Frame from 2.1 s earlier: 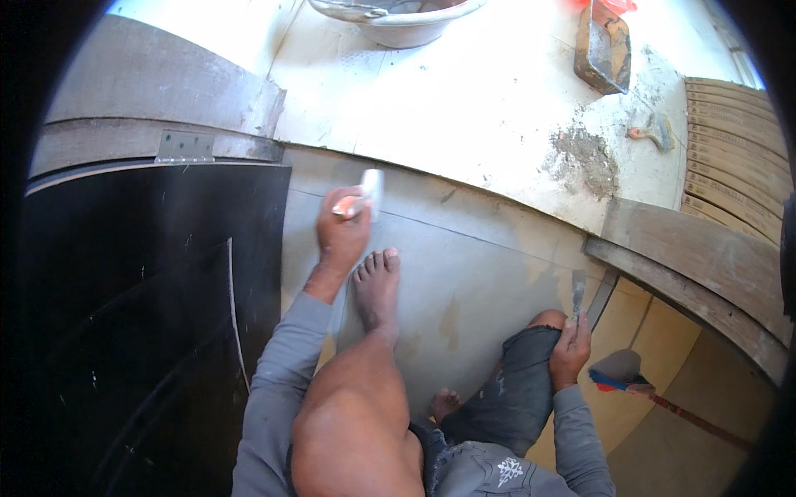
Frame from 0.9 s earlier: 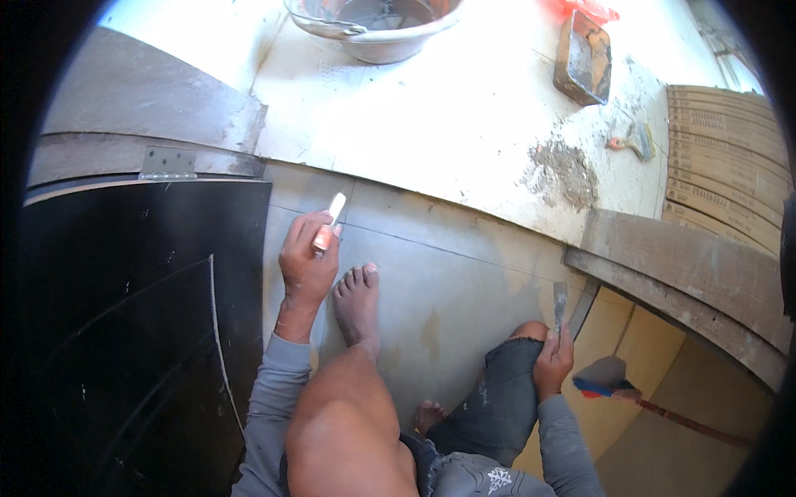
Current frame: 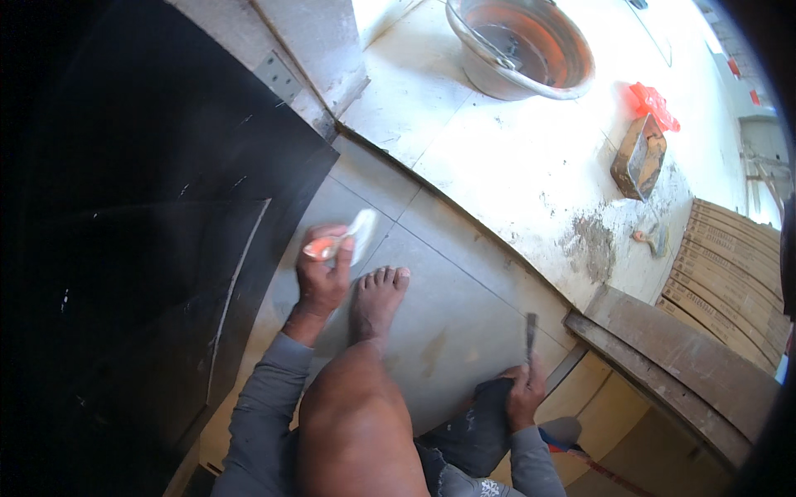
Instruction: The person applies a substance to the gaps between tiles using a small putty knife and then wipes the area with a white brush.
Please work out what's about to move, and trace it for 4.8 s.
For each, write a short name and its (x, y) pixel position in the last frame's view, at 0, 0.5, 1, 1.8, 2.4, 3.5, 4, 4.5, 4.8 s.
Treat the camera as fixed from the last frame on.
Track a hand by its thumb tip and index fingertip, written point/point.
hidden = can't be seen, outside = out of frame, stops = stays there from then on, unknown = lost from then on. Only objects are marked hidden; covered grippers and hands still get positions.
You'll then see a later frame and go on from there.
white paintbrush with orange-tipped handle: (352, 234) (305, 301) (308, 299) (306, 301) stops
small putty knife with wooden handle: (530, 344) (419, 213) (425, 210) (407, 231) (417, 227) (418, 214) (405, 226) (399, 226) (395, 226)
left hand: (350, 241)/(343, 235) (307, 262)/(297, 269) (310, 262)/(299, 269) (308, 259)/(297, 266) (309, 257)/(298, 264) (308, 258)/(295, 258) (309, 260)/(296, 271) (304, 264)/(293, 268) (302, 266)/(293, 275)
right hand: (522, 367)/(532, 352) (426, 233)/(430, 220) (423, 230)/(430, 220) (410, 252)/(418, 240) (418, 245)/(424, 235) (412, 243)/(421, 224) (392, 255)/(408, 236) (381, 259)/(400, 238) (372, 253)/(394, 236)

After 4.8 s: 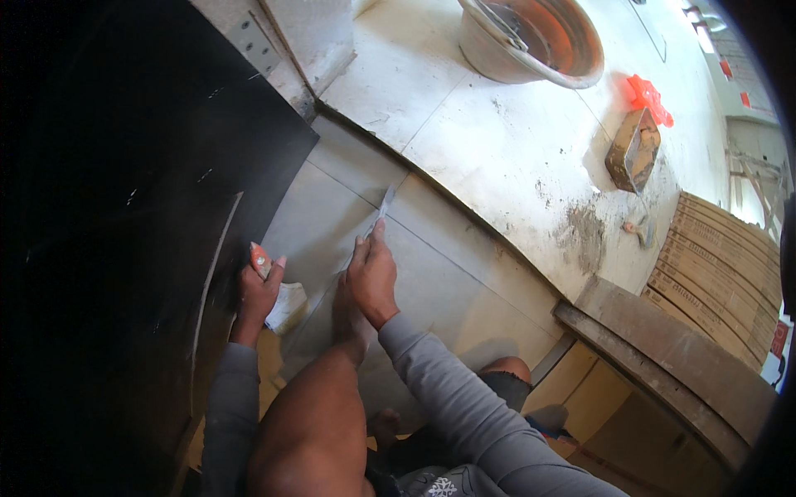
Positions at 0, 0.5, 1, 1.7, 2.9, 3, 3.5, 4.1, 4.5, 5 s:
white paintbrush with orange-tipped handle: (282, 299) (280, 299) (280, 299) (339, 195) (514, 272) (510, 287) (528, 297) (480, 266) (383, 189) (432, 234)
small putty knife with wooden handle: (382, 214) (375, 217) (385, 206) (537, 368) (540, 355) stops
left hand: (281, 259)/(271, 269) (277, 261)/(269, 271) (278, 262)/(270, 272) (335, 216)/(333, 201) (501, 284)/(510, 275) (501, 286)/(509, 277) (521, 306)/(524, 295) (478, 253)/(474, 246) (365, 187)/(357, 184) (420, 237)/(408, 230)
right hand: (358, 244)/(380, 224) (352, 240)/(375, 223) (362, 235)/(385, 217) (519, 381)/(533, 362) stops

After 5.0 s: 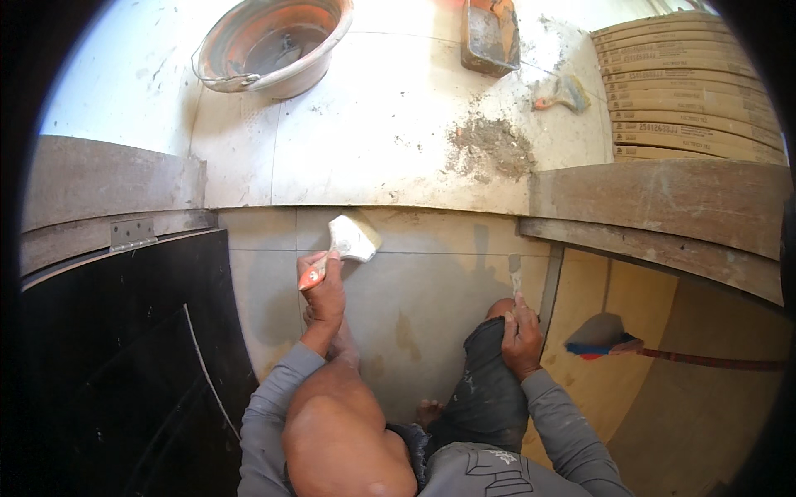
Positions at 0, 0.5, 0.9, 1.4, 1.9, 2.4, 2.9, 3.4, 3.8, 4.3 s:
white paintbrush with orange-tipped handle: (342, 245) (383, 241) (370, 246) (351, 249) (316, 263) (309, 270) (312, 269) (308, 267) (258, 275) (252, 291)
small putty knife with wooden handle: (516, 283) (516, 285) (514, 285) (435, 277) (412, 241) (417, 240) (439, 255) (421, 239) (498, 183) (438, 144)
left hand: (332, 254)/(322, 255) (378, 246)/(366, 245) (359, 250)/(349, 247) (337, 254)/(328, 252) (305, 273)/(297, 269) (297, 283)/(290, 278) (302, 278)/(294, 275) (300, 278)/(292, 276) (247, 284)/(243, 284) (256, 299)/(246, 298)
right hand: (512, 316)/(519, 295) (510, 317)/(517, 295) (508, 318)/(514, 296) (436, 310)/(440, 285) (401, 267)/(411, 241) (406, 267)/(416, 245) (445, 268)/(446, 261) (415, 250)/(418, 255) (492, 208)/(499, 202) (439, 167)/(445, 146)

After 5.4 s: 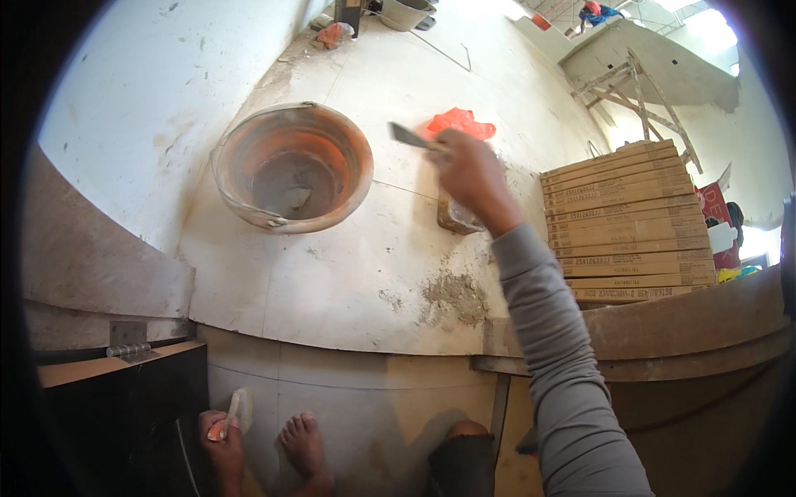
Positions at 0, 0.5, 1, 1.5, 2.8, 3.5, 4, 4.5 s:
white paintbrush with orange-tipped handle: (235, 414) (245, 357) (225, 279) stops
small putty knife with wooden handle: (423, 143) (498, 202) (471, 207) (399, 290) (409, 286) (422, 359) (299, 376) (305, 374)
rectangular grout container: (458, 214) (458, 214) (455, 190) (426, 261) (427, 259) (420, 261) stops
left hand: (233, 426)/(224, 421) (204, 372)/(206, 360) (223, 331)/(230, 327) (324, 326)/(322, 321) (384, 306)/(369, 287) (272, 400)/(261, 392) (248, 414)/(224, 409) unknown
right hand: (431, 154)/(440, 148) (494, 213)/(498, 216) (469, 220)/(472, 224) (397, 306)/(396, 302) (428, 282)/(426, 284) (451, 372)/(433, 365) (325, 389)/(313, 379) (330, 383)/(316, 374)

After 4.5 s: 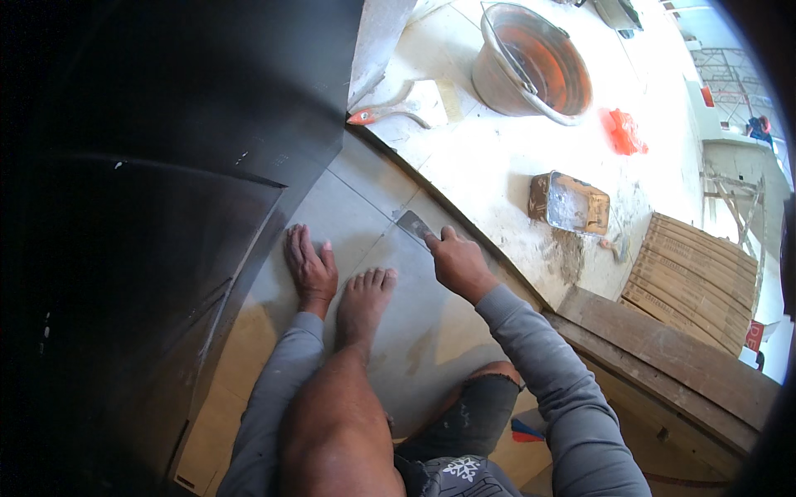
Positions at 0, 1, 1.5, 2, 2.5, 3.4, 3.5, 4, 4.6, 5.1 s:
small putty knife with wooden handle: (422, 232) (423, 214) (436, 219) (428, 210) (413, 203) (418, 229) (419, 228) (417, 217) (426, 211) (427, 208)
right hand: (442, 254)/(432, 239) (442, 237)/(436, 224) (455, 241)/(444, 227) (444, 233)/(440, 229) (432, 227)/(433, 228) (430, 253)/(430, 252) (431, 251)/(433, 250) (431, 241)/(431, 237) (443, 235)/(442, 234) (442, 231)/(439, 225)

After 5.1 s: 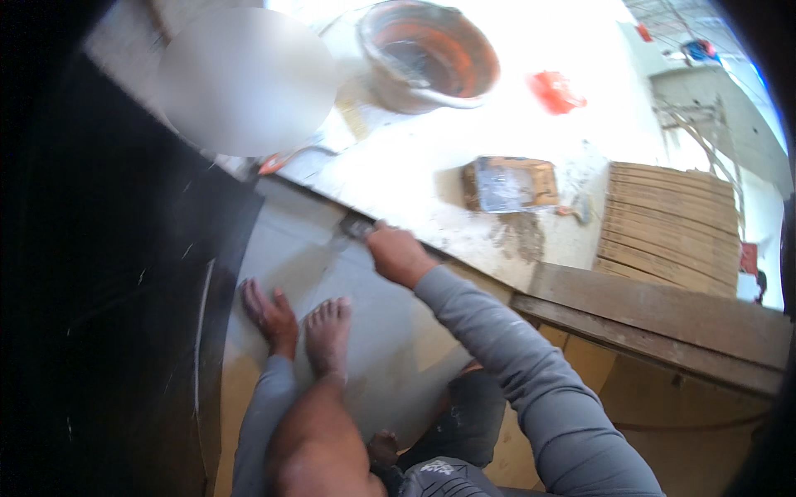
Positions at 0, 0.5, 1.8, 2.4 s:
small putty knife with wooden handle: (363, 230) (459, 225) (506, 194) (506, 194)
left hand: (275, 290)/(252, 279) (269, 290)/(247, 279) (305, 230)/(295, 222) (328, 311)/(330, 298)
right hand: (382, 250)/(378, 244) (475, 255)/(470, 237) (486, 385)/(502, 372) (490, 381)/(500, 369)

